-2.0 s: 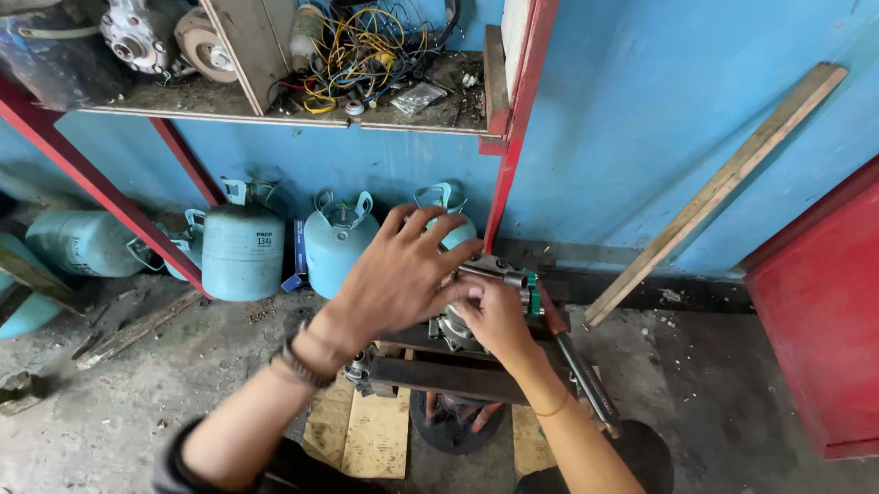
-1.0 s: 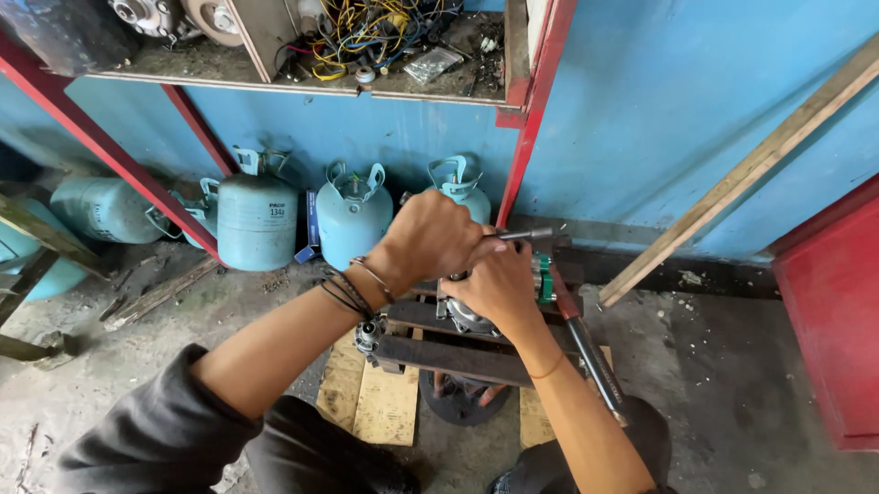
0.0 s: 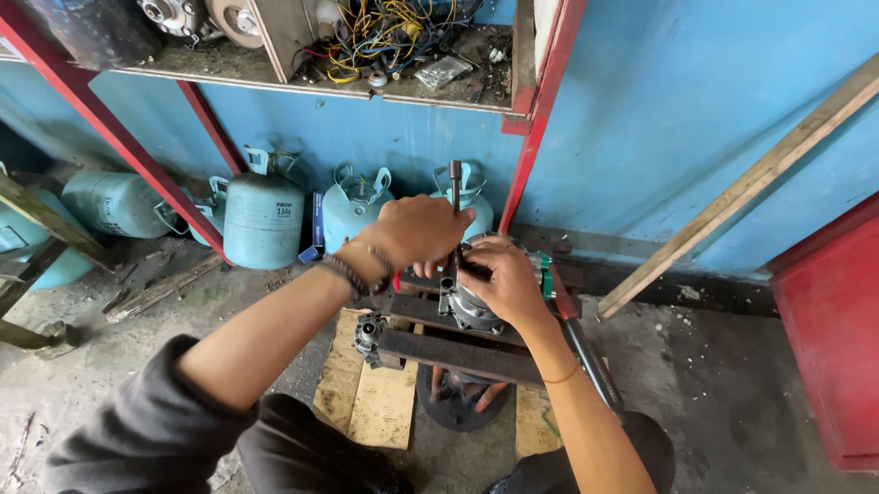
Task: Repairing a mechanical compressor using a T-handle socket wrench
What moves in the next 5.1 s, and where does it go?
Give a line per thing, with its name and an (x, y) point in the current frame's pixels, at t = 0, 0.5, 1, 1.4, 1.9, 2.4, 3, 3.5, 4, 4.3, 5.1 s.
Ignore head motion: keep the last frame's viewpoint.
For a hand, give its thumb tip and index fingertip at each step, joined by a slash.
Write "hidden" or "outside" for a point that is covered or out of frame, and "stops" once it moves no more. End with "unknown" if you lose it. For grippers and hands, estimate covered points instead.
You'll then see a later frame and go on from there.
metal T-handle socket wrench: (456, 240) (468, 243) (471, 233) (466, 239) (467, 244) (466, 233) (472, 236) (469, 236) (473, 237) (465, 231) (477, 232)
left hand: (470, 223)/(439, 255) (460, 245)/(475, 231) (482, 226)/(465, 224) (462, 235)/(485, 222) (467, 250)/(453, 228) (476, 221)/(451, 234) (482, 235)/(448, 234) (470, 199)/(453, 197) (489, 234)/(457, 234) (466, 232)/(469, 247) (484, 226)/(477, 200)

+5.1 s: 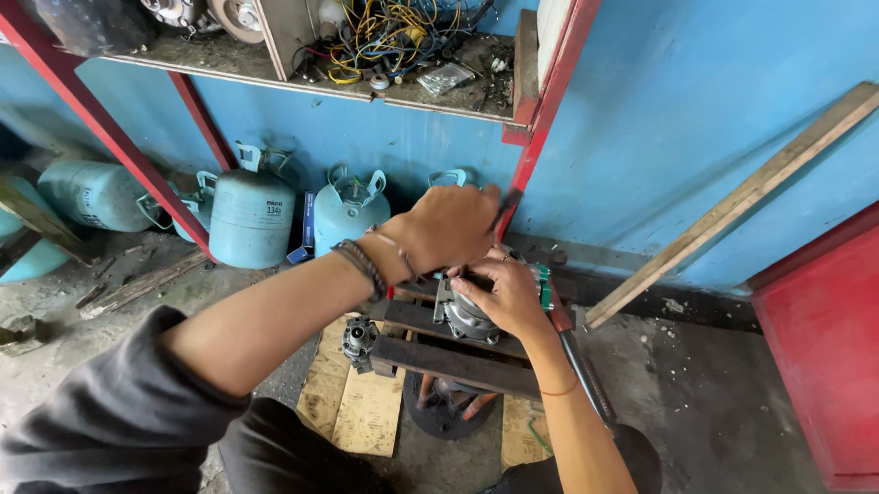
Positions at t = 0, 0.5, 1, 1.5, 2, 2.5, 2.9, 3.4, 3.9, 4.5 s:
left hand: (484, 235)/(478, 208) (457, 232)/(494, 202) (464, 231)/(460, 217) (452, 206)/(487, 158) (471, 233)/(455, 239) (469, 213)/(441, 220) (460, 243)/(446, 241) (471, 226)/(471, 191) (459, 237)/(461, 230) (482, 251)/(461, 264)

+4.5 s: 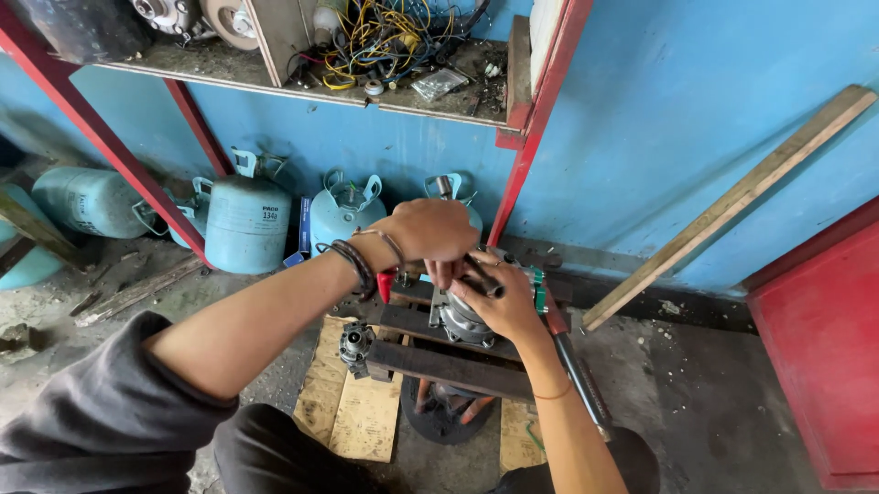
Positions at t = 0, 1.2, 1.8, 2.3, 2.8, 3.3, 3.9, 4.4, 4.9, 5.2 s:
left hand: (479, 258)/(458, 271) (452, 208)/(414, 152) (476, 235)/(464, 227) (460, 226)/(486, 175) (473, 250)/(456, 229) (449, 204)/(420, 178) (480, 246)/(462, 224) (442, 207)/(457, 147) (473, 238)/(465, 227) (480, 236)/(473, 263)
right hand: (451, 289)/(461, 286) (445, 289)/(444, 284) stops

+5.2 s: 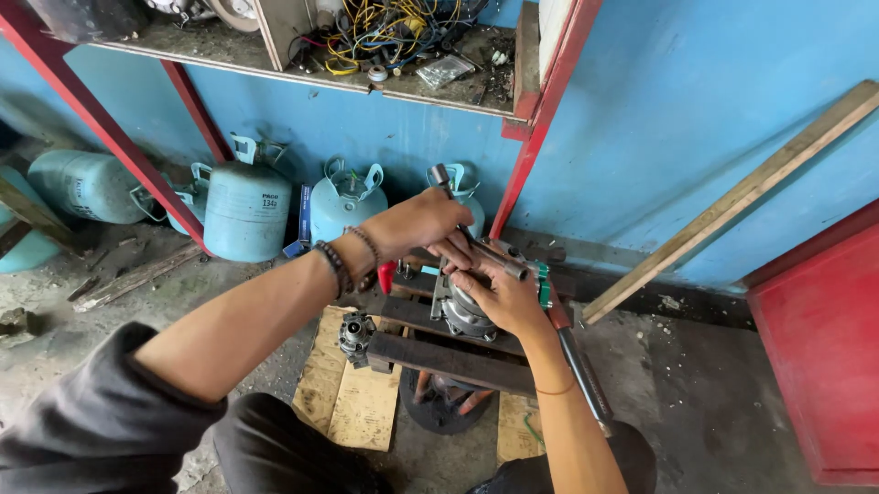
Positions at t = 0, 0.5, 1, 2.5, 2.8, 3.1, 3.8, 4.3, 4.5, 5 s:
left hand: (484, 228)/(476, 255) (474, 259)/(467, 244) (469, 216)/(440, 186) (468, 248)/(499, 226) (484, 235)/(478, 229) (469, 215)/(466, 206) (485, 240)/(482, 224) (477, 212)/(423, 193) (460, 258)/(506, 229) (478, 228)/(489, 204)

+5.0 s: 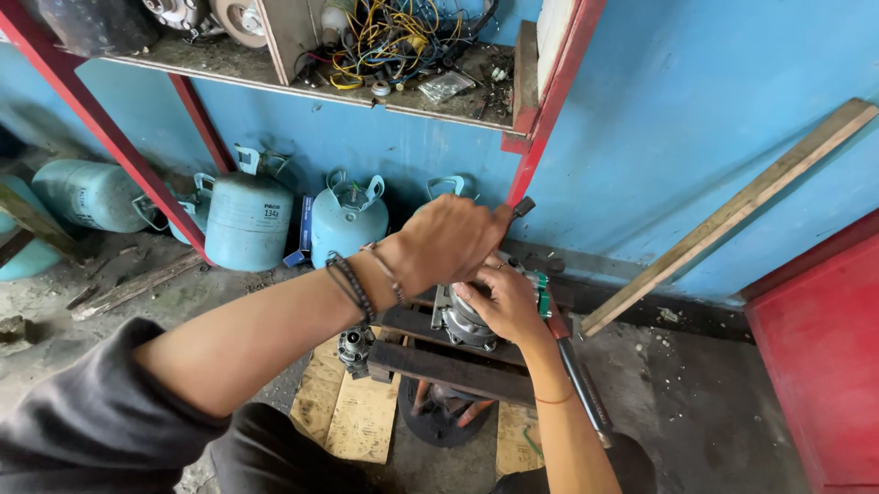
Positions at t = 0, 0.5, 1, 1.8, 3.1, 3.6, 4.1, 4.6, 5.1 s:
left hand: (480, 240)/(491, 216) (478, 243)/(471, 217) (472, 268)/(469, 252) (464, 239)/(435, 237) (482, 273)/(483, 253) (479, 249)/(462, 266) (476, 269)/(488, 248) (468, 255)/(462, 234) (459, 221)/(482, 179)

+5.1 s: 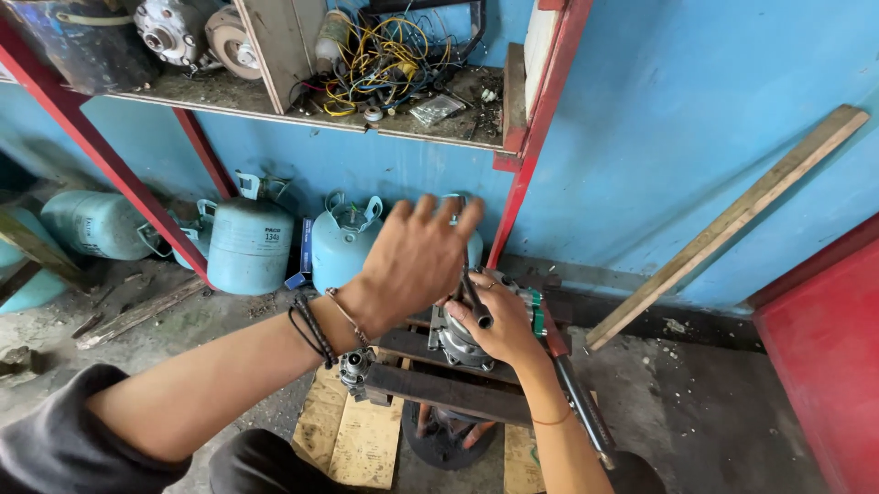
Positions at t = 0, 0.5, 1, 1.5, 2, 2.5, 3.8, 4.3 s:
metal T-handle socket wrench: (463, 272) (473, 274) (463, 270) (461, 274) (461, 269) (466, 272) (461, 270) (453, 254)
left hand: (449, 243)/(470, 202) (480, 280)/(474, 252) (479, 244)/(436, 271) (466, 292)/(463, 269) (492, 251)/(473, 290) (455, 271)/(477, 265) (461, 279)/(466, 257) (449, 251)/(433, 257)
right hand: (444, 309)/(457, 308) (447, 308)/(455, 308) (443, 307)/(442, 302) (442, 312)/(459, 312) (448, 309)/(460, 290) (450, 306)/(456, 302) (446, 306)/(449, 294) (439, 314)/(445, 295)

